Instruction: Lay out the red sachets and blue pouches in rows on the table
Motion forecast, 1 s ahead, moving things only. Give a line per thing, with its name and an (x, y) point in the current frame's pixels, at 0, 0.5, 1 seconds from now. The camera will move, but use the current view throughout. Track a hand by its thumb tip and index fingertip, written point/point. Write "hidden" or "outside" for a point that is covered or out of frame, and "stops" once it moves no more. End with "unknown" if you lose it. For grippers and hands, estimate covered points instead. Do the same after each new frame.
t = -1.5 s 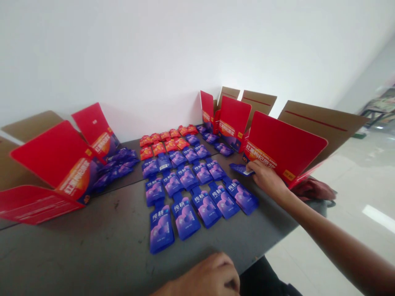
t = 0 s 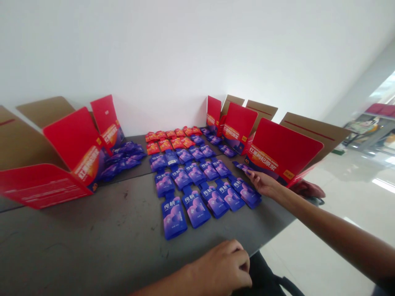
right hand: (248, 173)/(249, 170) (246, 178)/(251, 168) (241, 174)/(238, 170)

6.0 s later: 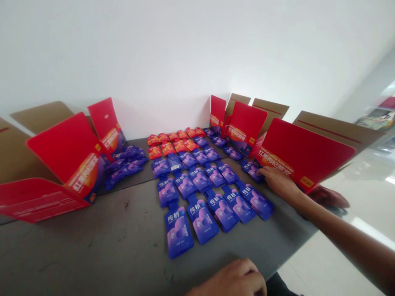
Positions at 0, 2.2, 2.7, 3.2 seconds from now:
blue pouch: hidden (112, 168) (126, 149) (261, 160)
right hand: (266, 175)/(257, 176) (111, 166)/(110, 165) (136, 148)/(127, 146) (267, 163)/(261, 158)

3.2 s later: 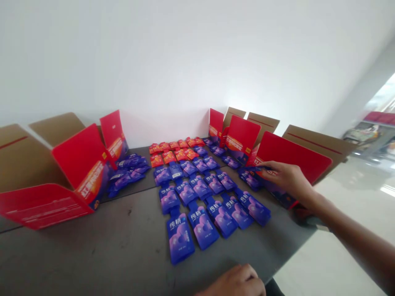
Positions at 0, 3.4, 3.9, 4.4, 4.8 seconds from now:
blue pouch: hidden (125, 162) (126, 158) (169, 160) (297, 248)
right hand: (261, 171)/(256, 167) (126, 164)/(129, 160) (130, 162)/(129, 156) (172, 164)/(173, 154) (307, 256)/(293, 236)

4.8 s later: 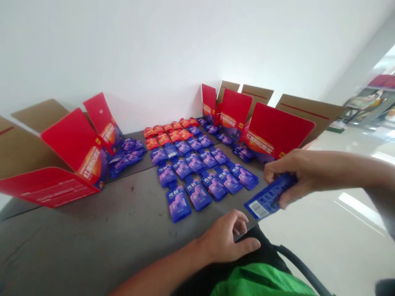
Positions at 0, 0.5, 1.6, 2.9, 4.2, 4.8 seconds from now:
blue pouch: (270, 197) (262, 226) (237, 204) (245, 148) (224, 201) (230, 208)
left hand: (260, 248)/(249, 224) (264, 247)/(266, 242) (240, 219)/(248, 224) (264, 258)/(260, 245) (227, 201)/(235, 198) (230, 205)/(232, 198)
right hand: (276, 201)/(269, 190) (283, 242)/(265, 225) (252, 211)/(245, 213) (242, 149)/(247, 149) (232, 219)/(227, 213) (244, 215)/(239, 215)

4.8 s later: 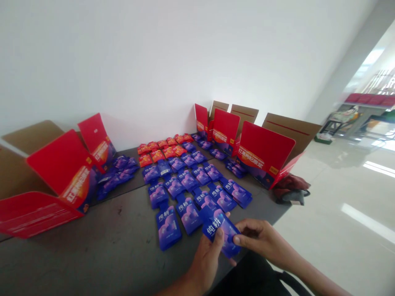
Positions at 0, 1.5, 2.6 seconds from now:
blue pouch: (222, 231) hidden (234, 166)
left hand: (221, 228)/(225, 218) (253, 277)/(254, 259) (257, 286)/(257, 279)

